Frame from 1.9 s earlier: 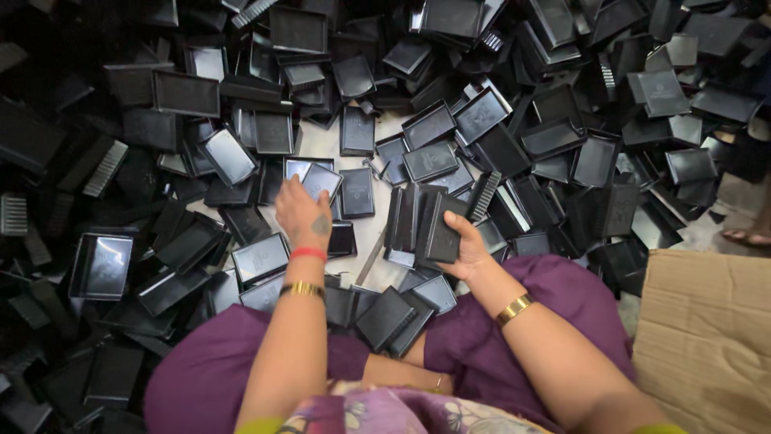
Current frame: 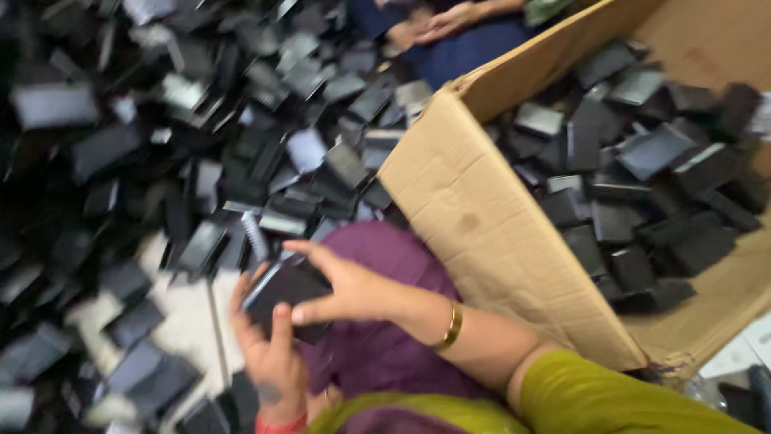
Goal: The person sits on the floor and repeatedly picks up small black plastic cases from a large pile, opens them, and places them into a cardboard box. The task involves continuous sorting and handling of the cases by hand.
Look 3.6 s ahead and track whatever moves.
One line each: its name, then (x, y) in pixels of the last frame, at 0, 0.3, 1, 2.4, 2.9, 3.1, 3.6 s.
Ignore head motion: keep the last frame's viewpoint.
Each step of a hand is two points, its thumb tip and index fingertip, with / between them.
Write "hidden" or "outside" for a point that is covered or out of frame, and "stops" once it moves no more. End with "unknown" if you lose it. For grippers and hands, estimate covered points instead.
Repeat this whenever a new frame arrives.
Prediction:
stack of black plastic cases: (287, 297) (468, 122) hidden hidden hidden hidden hidden
stack of black plastic cases: hidden hidden (178, 388) (147, 359) (100, 374) (90, 382) (103, 369)
black plastic case: hidden hidden hidden (136, 432) (136, 432) (136, 432) (210, 387)
left hand: (283, 307)/(247, 278) (213, 325)/(166, 319) (187, 373)/(163, 381) (115, 358)/(104, 368) (75, 369)/(62, 394) (53, 383)/(50, 411) (63, 376)/(67, 389)
right hand: (308, 310)/(297, 241) (488, 126)/(471, 127) (292, 380)/(252, 368) (208, 343)/(215, 326) (124, 385)/(118, 369) outside/(108, 425) (198, 375)/(166, 358)

